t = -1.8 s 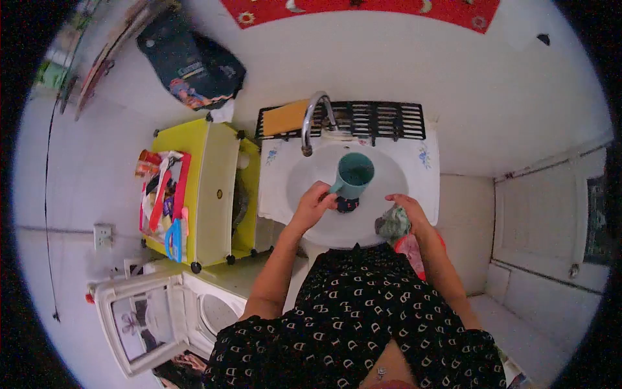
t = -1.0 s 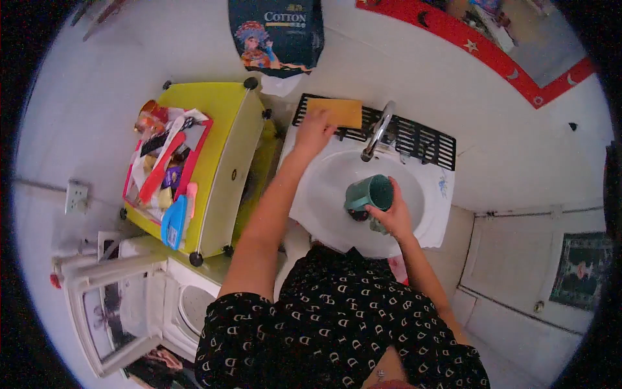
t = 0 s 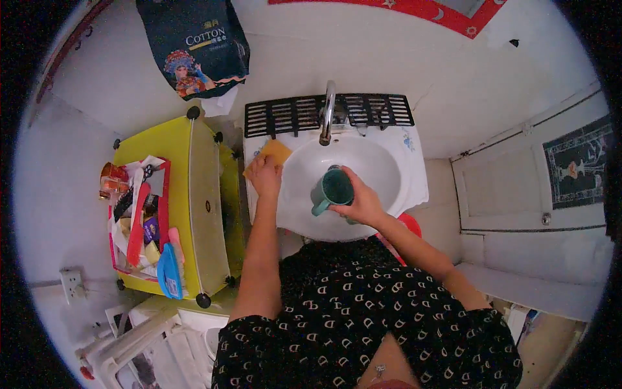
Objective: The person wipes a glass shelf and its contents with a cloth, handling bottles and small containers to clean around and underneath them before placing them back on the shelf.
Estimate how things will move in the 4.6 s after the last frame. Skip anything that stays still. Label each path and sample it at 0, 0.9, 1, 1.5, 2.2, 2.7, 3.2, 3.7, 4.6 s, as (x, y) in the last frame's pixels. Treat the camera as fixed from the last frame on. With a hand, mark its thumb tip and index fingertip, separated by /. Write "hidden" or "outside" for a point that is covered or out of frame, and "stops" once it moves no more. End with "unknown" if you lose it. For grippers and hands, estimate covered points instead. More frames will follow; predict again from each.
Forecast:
teal mug: (333, 190) (279, 107) (279, 98) (282, 102) stops
green-grey cloth: hidden (370, 210) (375, 212) (370, 194) (333, 197) (353, 196) (372, 199) (417, 213) (359, 200)
orange sponge: (274, 153) (268, 166) stops
red and white combs: (138, 219) (138, 219) (138, 219) (138, 219) (138, 219) (142, 187) (241, 172) (369, 108) (370, 100)
left hand: (276, 167)/(270, 160) (292, 122)/(259, 106) (290, 110)/(260, 94) (292, 161)/(286, 154) (309, 194)/(300, 181) (147, 206)/(137, 205) (240, 195)/(230, 168) (379, 113)/(375, 102) (150, 216)/(145, 211)
right hand: (333, 209)/(345, 168) (357, 188)/(356, 173) (361, 189)/(360, 179) (381, 161)/(366, 169) (329, 177)/(317, 182) (351, 177)/(342, 181) (375, 182)/(365, 186) (424, 198)/(412, 197) (357, 183)/(346, 187)

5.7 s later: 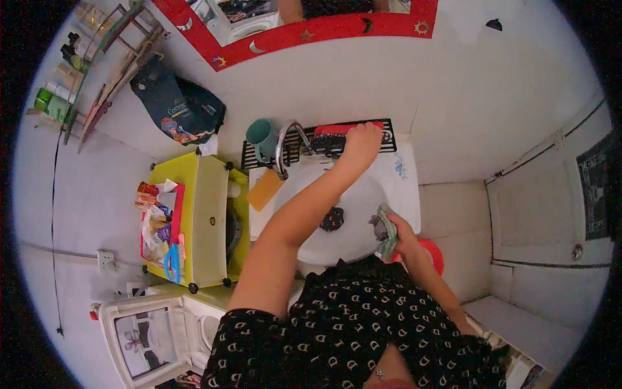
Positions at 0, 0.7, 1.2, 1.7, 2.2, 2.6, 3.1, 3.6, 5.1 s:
green-grey cloth: (384, 230) (368, 221) (341, 219) (369, 231) (377, 235) (365, 232) (375, 251) (350, 244) (401, 279)
black patterned comb: (332, 141) (346, 137) stops
blue scrub brush: (173, 263) (173, 263) (170, 255) (251, 158) (252, 147) (238, 158) stops
left hand: (371, 139)/(370, 136) (233, 232)/(228, 225) (171, 264)/(162, 258) (252, 158)/(244, 156) (259, 156)/(252, 151) (279, 150)/(261, 139) (264, 175)/(263, 173) (279, 196)/(265, 185) (357, 289)/(355, 287)
right hand: (388, 212)/(378, 213) (364, 201)/(357, 208) (340, 203)/(332, 206) (372, 215)/(362, 218) (382, 219)/(372, 222) (368, 216)/(359, 218) (379, 232)/(370, 233) (351, 227)/(344, 228) (396, 276)/(394, 263)

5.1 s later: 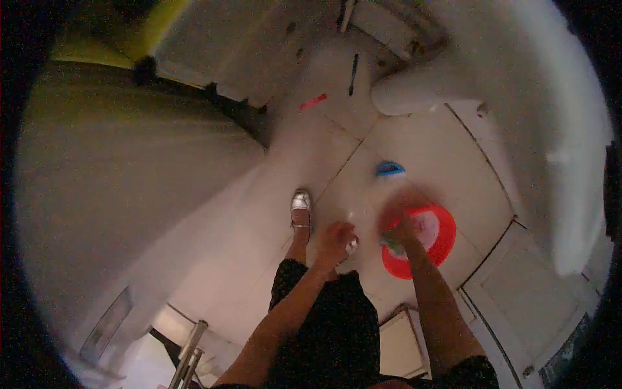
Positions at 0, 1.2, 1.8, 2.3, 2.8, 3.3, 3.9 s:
green-grey cloth: (394, 243) (375, 240) (428, 327) (513, 351) hidden (602, 182) (574, 166)
blue scrub brush: (390, 169) (369, 208) (477, 321) hidden hidden hidden hidden
teal toothbrush: (354, 74) (339, 145) hidden hidden hidden hidden hidden
left hand: (348, 230)/(347, 223) (345, 172)/(344, 172) outside unknown
right hand: (391, 234)/(400, 215) (369, 222)/(384, 209) (434, 315)/(462, 277) (554, 333)/(560, 282) unknown

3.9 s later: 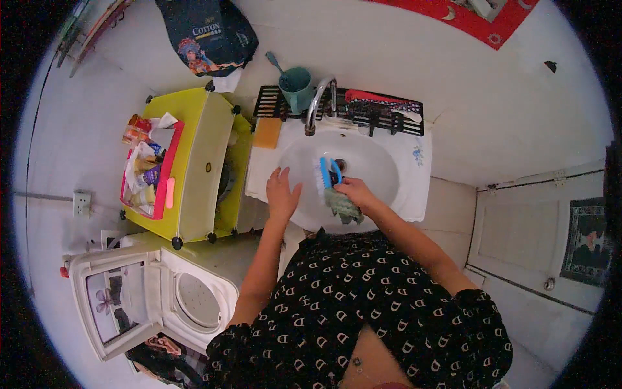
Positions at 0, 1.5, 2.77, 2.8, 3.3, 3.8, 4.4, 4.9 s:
green-grey cloth: (343, 206) (372, 184) (151, 104) (154, 107) (181, 101) (195, 139) (298, 210) (370, 215)
blue scrub brush: (330, 173) (420, 142) stops
pink soap bar: (170, 193) (170, 193) (170, 193) (170, 193) (170, 193) (170, 193) (170, 188) (195, 172)
left hand: (295, 180)/(283, 169) (309, 197)/(309, 182) (173, 230)/(160, 222) (173, 230)/(161, 221) (166, 225)/(155, 217) (160, 218)/(154, 214) (171, 188)/(168, 199) (189, 179)/(193, 167)
right hand: (335, 186)/(335, 188) (372, 172)/(365, 164) (152, 103)/(143, 97) (156, 107)/(145, 104) (199, 101)/(186, 107) (206, 137)/(199, 141) (307, 206)/(295, 200) (381, 215)/(374, 201)

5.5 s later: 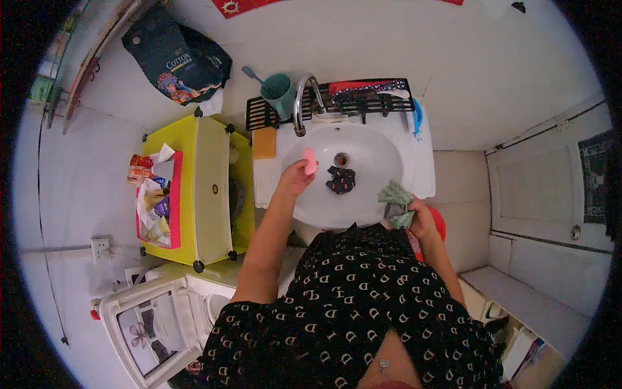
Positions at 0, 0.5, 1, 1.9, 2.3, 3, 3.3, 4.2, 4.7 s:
green-grey cloth: (396, 204) (389, 207) (380, 204) (391, 212) (394, 206) (331, 194) (295, 204) (194, 208) (197, 217)
pink soap bar: (310, 161) (293, 158) (265, 149) (261, 109) (255, 114) stops
left hand: (306, 162)/(310, 159) (293, 163)/(295, 154) (266, 153)/(267, 147) (256, 113)/(255, 107) (244, 119)/(239, 112) (329, 200)/(320, 180) (293, 212)/(282, 196) (183, 248)/(174, 242) (177, 242)/(174, 243)
right hand: (413, 206)/(394, 187) (402, 211)/(389, 190) (394, 207)/(383, 189) (402, 218)/(393, 201) (409, 208)/(391, 192) (332, 191)/(323, 181) (291, 200)/(286, 193) (197, 196)/(183, 194) (202, 204)/(190, 199)

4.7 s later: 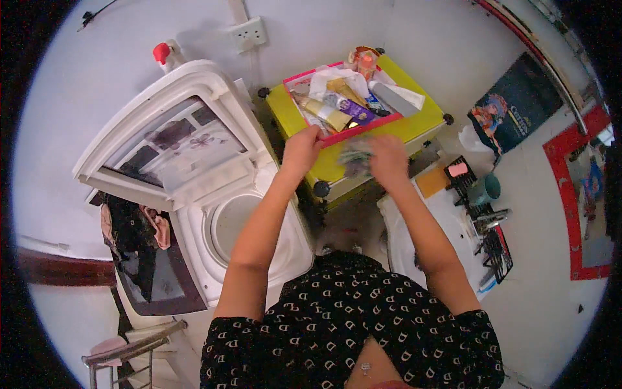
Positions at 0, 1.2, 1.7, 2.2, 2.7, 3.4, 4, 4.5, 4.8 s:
green-grey cloth: (356, 156) (275, 92) (324, 171) (412, 127) (402, 76) (406, 92) (330, 179) (412, 191) (458, 235)
left hand: (319, 143)/(317, 139) (292, 210)/(295, 205) (310, 170)/(313, 165) (333, 155)/(332, 143) (332, 152)/(333, 147) (328, 151)/(327, 148) (324, 141)/(329, 142) (409, 200)/(419, 170) (461, 234)/(484, 217)
right hand: (374, 157)/(372, 141) (279, 104)/(275, 90) (339, 177)/(328, 170) (427, 133)/(422, 127) (411, 71)/(407, 66) (416, 108)/(410, 99) (341, 174)/(335, 166) (421, 187)/(411, 173) (462, 228)/(462, 213)

